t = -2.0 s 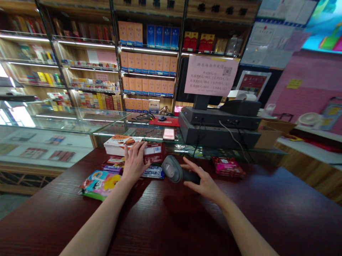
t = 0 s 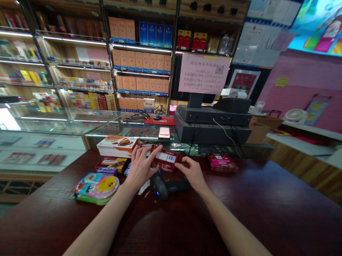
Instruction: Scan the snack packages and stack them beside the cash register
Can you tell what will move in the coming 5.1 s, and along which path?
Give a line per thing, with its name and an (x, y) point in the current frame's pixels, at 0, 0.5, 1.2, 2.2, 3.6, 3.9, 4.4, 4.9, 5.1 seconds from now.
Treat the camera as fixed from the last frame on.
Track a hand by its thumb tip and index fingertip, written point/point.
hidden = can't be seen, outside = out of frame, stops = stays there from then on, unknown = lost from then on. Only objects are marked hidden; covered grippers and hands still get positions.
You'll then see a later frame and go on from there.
green and maroon snack package: (165, 161) (170, 159) (171, 159) (172, 152) (209, 150) (215, 151) (218, 156) stops
left hand: (156, 165)/(161, 146) (156, 160)/(162, 146) (154, 160)/(159, 161) (156, 159)/(162, 150) (199, 159)/(207, 154) (208, 160)/(215, 155) (214, 164)/(219, 158) stops
right hand: (175, 163)/(178, 166) (179, 160)/(182, 162) (181, 163)/(180, 158) (181, 164)/(186, 149) (220, 163)/(224, 151) (226, 164)/(228, 151) (230, 166)/(228, 153) stops

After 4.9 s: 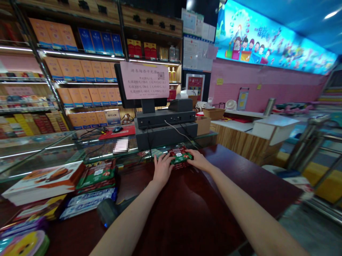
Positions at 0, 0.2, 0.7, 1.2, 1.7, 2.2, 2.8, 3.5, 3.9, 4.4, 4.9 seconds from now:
green and maroon snack package: (97, 174) (97, 174) (97, 174) (97, 174) (97, 174) (97, 174) (97, 174) (99, 175) (104, 177) (110, 177) (113, 174)
left hand: (172, 165)/(175, 158) (172, 166)/(175, 159) (172, 167)/(174, 160) (169, 167)/(170, 159) (149, 167)/(151, 162) (116, 172)/(119, 169) (87, 181)/(92, 175) (89, 186)/(89, 176) (95, 189)/(93, 178) (98, 192)/(100, 180) (98, 191)/(101, 175)
right hand: (188, 160)/(184, 151) (188, 161)/(184, 152) (188, 161)/(185, 153) (185, 159)/(181, 150) (165, 167)/(161, 156) (142, 174)/(137, 163) (119, 182)/(112, 171) (110, 184)/(108, 172) (115, 181)/(114, 175) (122, 185)/(119, 176) (126, 183)/(122, 173)

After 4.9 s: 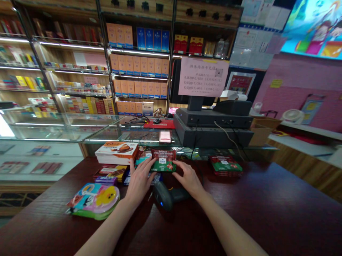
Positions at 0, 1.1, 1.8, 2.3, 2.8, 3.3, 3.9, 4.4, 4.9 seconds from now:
left hand: (154, 171)/(157, 159) (151, 171)/(153, 156) (150, 170)/(151, 155) (152, 172)/(148, 151) (155, 173)/(153, 153) (156, 171)/(155, 165) (155, 171)/(151, 151) stops

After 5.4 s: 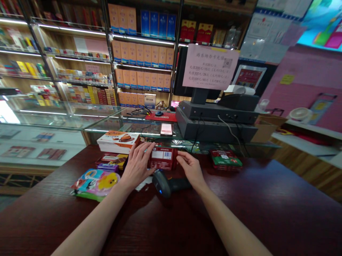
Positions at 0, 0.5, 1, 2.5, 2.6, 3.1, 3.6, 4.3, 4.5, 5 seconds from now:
dark gray barcode scanner: (169, 184) (169, 184) (169, 185) (174, 160) (174, 160) (173, 164) (162, 184) stops
green and maroon snack package: (161, 158) (153, 152) (145, 147) (144, 147) (144, 147) (144, 147) (145, 147) (148, 149) (152, 151) (162, 155)
left hand: (154, 164)/(154, 144) (148, 159)/(147, 141) (141, 154)/(135, 136) (141, 155)/(136, 138) (141, 155)/(136, 138) (141, 155)/(136, 138) (142, 155)/(136, 138) (145, 155)/(140, 138) (147, 157)/(144, 139) (155, 162)/(155, 144)
right hand: (177, 157)/(175, 153) (176, 162)/(174, 153) (181, 199)/(169, 168) (180, 171)/(178, 150) (180, 171)/(178, 150) (178, 175)/(177, 151) (170, 194)/(161, 170) (171, 190)/(165, 170) (176, 167)/(172, 159) (178, 160)/(177, 150)

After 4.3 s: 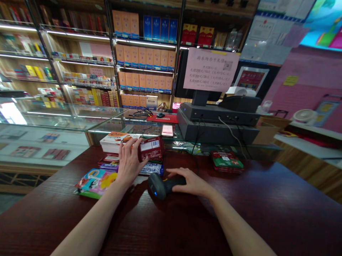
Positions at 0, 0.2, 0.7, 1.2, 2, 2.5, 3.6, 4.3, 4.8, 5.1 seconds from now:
green and maroon snack package: (149, 149) (153, 151) (163, 156) (165, 158) (170, 158) (174, 158) (216, 159) (229, 158) stops
left hand: (146, 156)/(141, 139) (148, 157)/(145, 140) (155, 163)/(156, 145) (157, 164)/(157, 144) (154, 158)/(160, 147) (155, 156)/(158, 156) (200, 157)/(203, 159) (215, 157)/(216, 159) stops
right hand: (172, 191)/(166, 171) (176, 168)/(172, 159) (178, 161)/(178, 151) (177, 161)/(179, 164) (181, 158)/(181, 161) (189, 160)/(185, 157) (227, 171)/(223, 153) (239, 167)/(234, 153) stops

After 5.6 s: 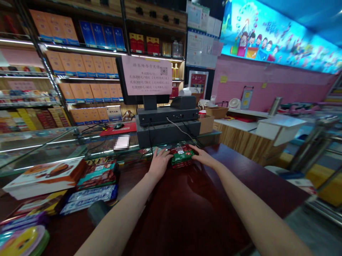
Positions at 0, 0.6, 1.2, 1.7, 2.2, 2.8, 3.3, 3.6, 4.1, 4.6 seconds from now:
teal and maroon snack package: (98, 174) (98, 174) (98, 174) (98, 174) (98, 174) (94, 175) (95, 175) (100, 175) (106, 176) (106, 175)
left hand: (168, 159)/(174, 157) (157, 160)/(164, 158) (125, 166)/(133, 164) (101, 176)/(110, 170) (82, 183)/(89, 174) (82, 188)/(82, 175) (82, 191)/(83, 179) (88, 189)/(88, 177) (95, 189)/(97, 177) (94, 189)/(98, 180)
right hand: (192, 157)/(187, 145) (186, 159)/(181, 148) (162, 166)/(157, 156) (142, 173)/(136, 163) (124, 180)/(119, 168) (110, 183)/(108, 170) (110, 184)/(107, 173) (116, 186)/(111, 174) (123, 188)/(117, 175) (125, 187)/(117, 173)

